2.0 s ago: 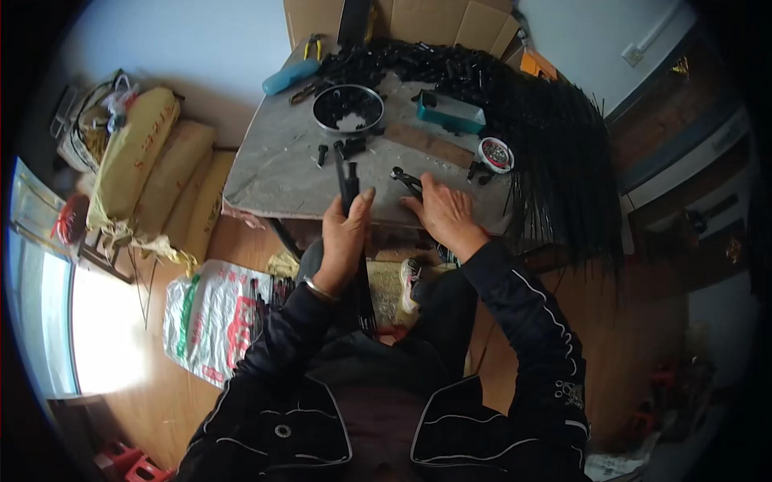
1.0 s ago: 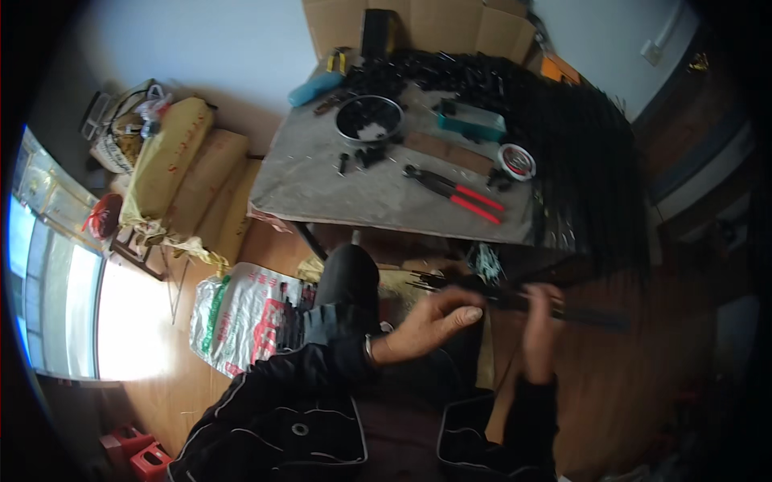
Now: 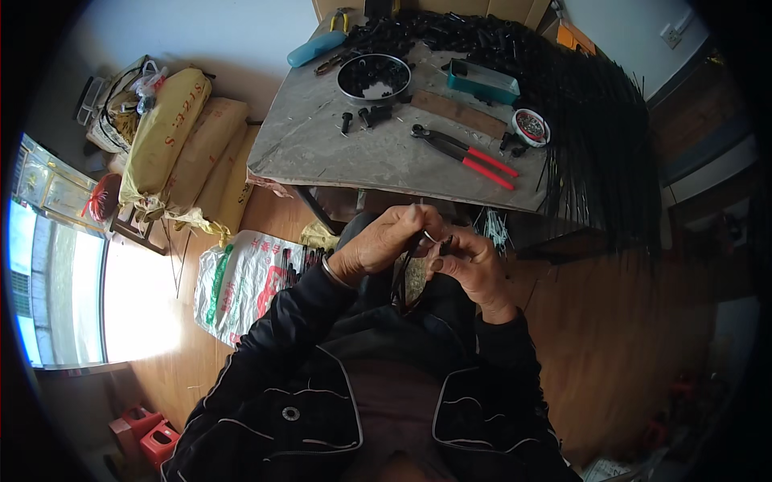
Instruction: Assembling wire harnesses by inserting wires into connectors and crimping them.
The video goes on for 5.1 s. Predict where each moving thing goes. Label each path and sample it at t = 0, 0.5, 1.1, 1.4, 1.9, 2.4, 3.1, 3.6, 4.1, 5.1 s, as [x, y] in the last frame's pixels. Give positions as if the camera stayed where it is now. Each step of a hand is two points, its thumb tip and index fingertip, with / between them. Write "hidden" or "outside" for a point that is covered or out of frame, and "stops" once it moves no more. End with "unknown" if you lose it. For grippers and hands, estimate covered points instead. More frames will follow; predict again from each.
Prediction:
black rib bundle with hub: [416, 263] [422, 270] [419, 244] [419, 239] [414, 244] [410, 255] [409, 251] [410, 252] [416, 249] [420, 255]
small black plastic cap: hidden hidden hidden hidden [420, 184] [418, 195] [419, 188] [419, 188] [429, 185] [432, 208]
left hand: [424, 219]/[429, 242] [458, 233]/[452, 237] [387, 98]/[385, 97] [381, 77]/[382, 71] [411, 176]/[419, 175] [408, 185]/[426, 188] [414, 173]/[423, 182] [419, 162]/[423, 179] [428, 196]/[435, 179] [432, 206]/[446, 194]
right hand: [434, 261]/[434, 249] [425, 249]/[426, 240] [423, 234]/[424, 230] [423, 223]/[422, 222] [414, 229]/[415, 230] [407, 236]/[408, 238] [409, 232]/[409, 233] [409, 231]/[409, 234] [426, 220]/[421, 220] [416, 231]/[425, 238]

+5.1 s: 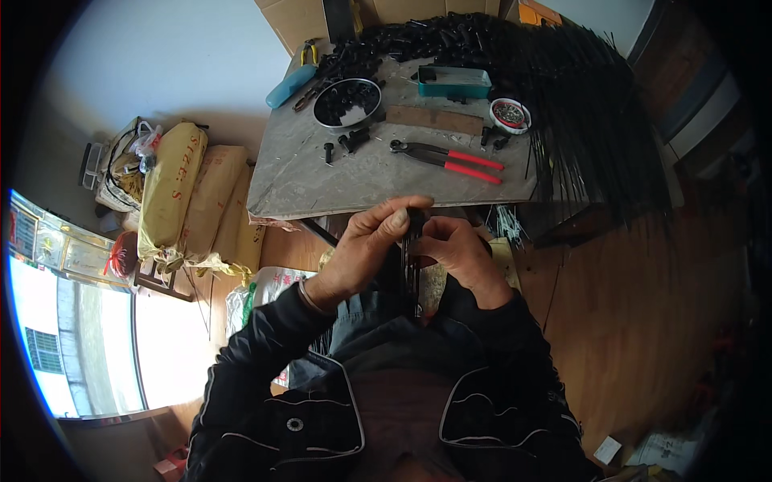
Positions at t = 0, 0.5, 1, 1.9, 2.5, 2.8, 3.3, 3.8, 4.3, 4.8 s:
red-handled pincers: [446, 159] [446, 159] [446, 159] [446, 159] [446, 159] [446, 159] [446, 159] [446, 159] [450, 157] [473, 158]
black rib bundle with hub: [413, 265] [405, 258] [404, 267] [395, 273] [399, 277] [392, 277] [379, 273] [378, 273] [369, 272] [345, 264]
small black plastic cap: [414, 218] [406, 198] [397, 214] [383, 221] [381, 224] [377, 229] [369, 220] [377, 223] [377, 228] [346, 216]
left hand: [411, 217]/[426, 202] [412, 211]/[402, 190] [402, 233]/[404, 206] [379, 237]/[391, 215] [382, 241]/[392, 223] [390, 245]/[395, 232] [385, 236]/[389, 230] [390, 233]/[395, 232] [390, 239]/[397, 238] [353, 200]/[371, 216]
right hand: [407, 243]/[419, 248] [397, 225]/[411, 234] [392, 243]/[407, 245] [401, 245]/[400, 243] [404, 258]/[403, 255] [402, 265]/[401, 262] [408, 255]/[413, 253] [406, 220]/[411, 226] [451, 165]/[463, 161] [459, 182]/[470, 182]

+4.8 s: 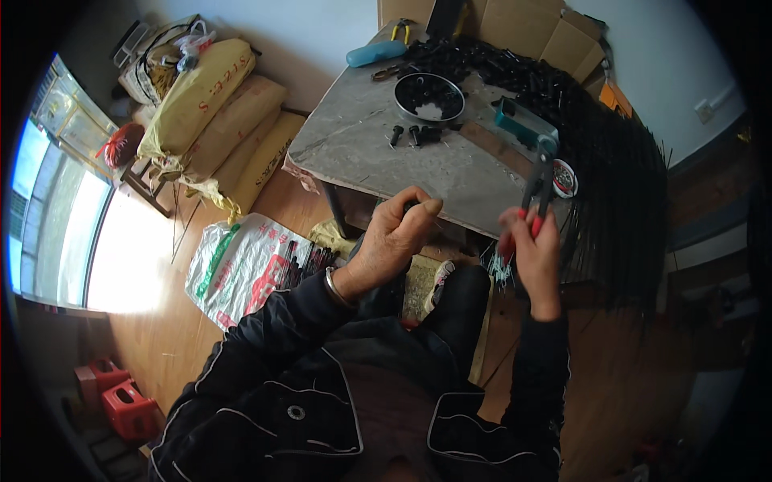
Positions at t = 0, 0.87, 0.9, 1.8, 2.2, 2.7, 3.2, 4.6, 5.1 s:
red-handled pincers: [533, 205] [454, 300] [453, 299] [473, 295] [468, 303] [469, 302] [460, 312] [573, 155] [570, 174]
black rib bundle with hub: [391, 253] [393, 251] [393, 252] [408, 258] [407, 257] [406, 257] [405, 259] [417, 271] [419, 279]
left hand: [429, 196]/[433, 217] [413, 185]/[438, 223] [413, 187]/[438, 226] [435, 197]/[450, 236] [432, 196]/[449, 241] [432, 196]/[446, 245] [441, 206]/[449, 252] [428, 199]/[449, 242] [424, 220]/[451, 246]
right hand: [510, 219]/[519, 223] [456, 331]/[450, 316] [459, 336]/[450, 322] [472, 333]/[472, 310] [488, 335]/[475, 340] [468, 312]/[453, 314] [457, 315]/[453, 345] [569, 165]/[578, 169] [557, 158]/[552, 167]

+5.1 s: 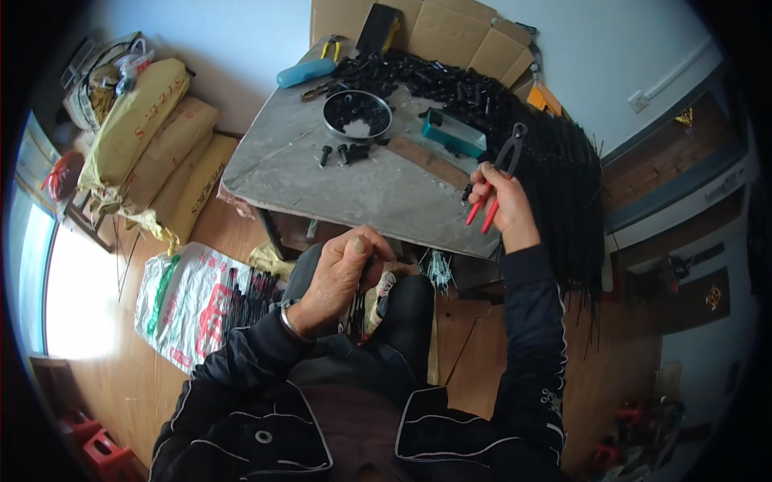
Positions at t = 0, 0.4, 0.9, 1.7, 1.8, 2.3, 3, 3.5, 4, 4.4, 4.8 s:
red-handled pincers: [499, 176] [415, 224] [394, 219] [398, 236] [396, 235] [372, 257] [332, 289] [370, 313] [391, 314] [394, 310] [401, 301]
black rib bundle with hub: [361, 294] [341, 283] [335, 287] [335, 298] [330, 295] [321, 288] [313, 283] [308, 286] [321, 284] [326, 282] [331, 272]
left hand: [358, 238]/[387, 259] [354, 250]/[376, 232] [354, 265]/[365, 226] [345, 272]/[366, 232] [339, 264]/[361, 230] [324, 247]/[356, 231] [310, 236]/[346, 231] [300, 221]/[349, 252] [326, 230]/[362, 267] [336, 223]/[363, 266] [344, 219]/[369, 254]
right hand: [486, 162]/[482, 172] [407, 206]/[395, 217] [370, 215]/[370, 219] [378, 229]/[371, 233] [380, 227]/[371, 234] [354, 248]/[349, 259] [327, 275]/[329, 254] [370, 322]/[355, 299] [382, 322]/[379, 323] [389, 318]/[383, 313] [388, 301]/[388, 297]

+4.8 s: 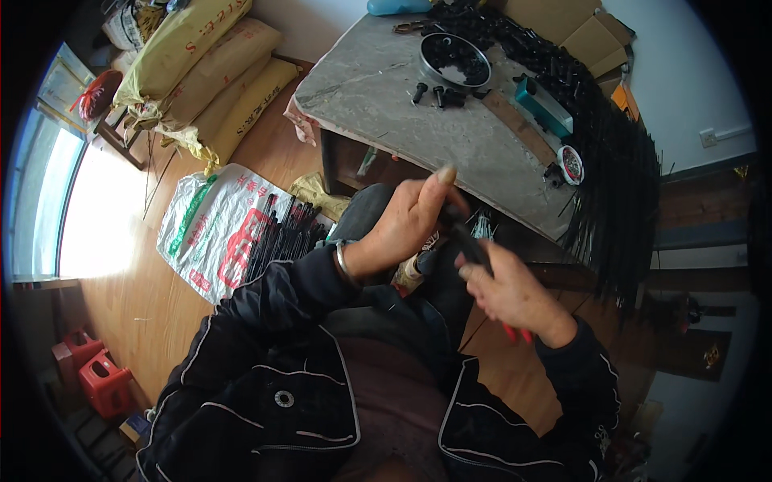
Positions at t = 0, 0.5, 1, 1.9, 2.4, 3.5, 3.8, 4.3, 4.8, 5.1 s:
red-handled pincers: [485, 272] [499, 159] [518, 171] [518, 171] [518, 171] [518, 171] [518, 171] [518, 171] [518, 171] [533, 192]
black rib bundle with hub: [417, 224] [214, 139] [291, 234] hidden hidden hidden hidden hidden hidden hidden
bunch of loose black ribs: hidden hidden hidden [600, 153] [635, 162] [625, 28] [546, 58] [571, 93] [550, 93] [557, 110]
left hand: [450, 169]/[461, 213] [204, 48]/[216, 68] [306, 206]/[287, 186] [307, 213]/[297, 191] [316, 210]/[309, 199] unknown
right hand: [465, 267]/[464, 262] [488, 159]/[506, 151] [540, 172]/[547, 161] [596, 163]/[599, 168] [636, 174]/[642, 179] [556, 78]/[542, 87] [487, 109]/[484, 114] [559, 126]/[544, 131] [508, 172]/[520, 157] [518, 200]/[535, 181]

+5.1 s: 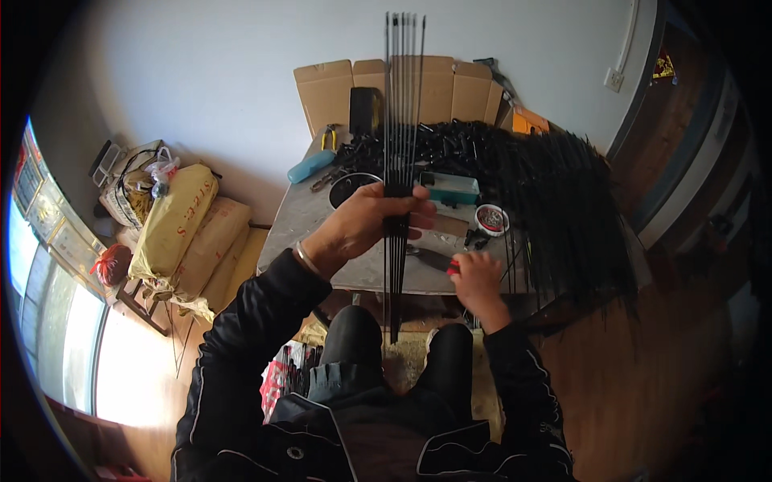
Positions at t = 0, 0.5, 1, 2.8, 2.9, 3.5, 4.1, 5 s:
bunch of loose black ribs: [397, 205] [393, 239] [410, 242] [401, 233] [399, 234] [400, 242] stops
short silver wire: hidden hidden hidden [469, 150] [449, 165] [434, 217] [434, 211] [440, 220]
left hand: [409, 198]/[425, 193] [403, 267]/[419, 265] [412, 287]/[423, 284] [420, 231]/[426, 224] [419, 230]/[426, 224] [418, 230]/[425, 222] [425, 228]/[433, 220] [426, 232]/[436, 227]
right hand: [451, 277]/[455, 254] [418, 209]/[413, 197] [407, 191]/[391, 181] [459, 173]/[460, 171] [460, 170]/[460, 169] [448, 225]/[443, 215] [457, 217]/[448, 208] [453, 224]/[446, 217]

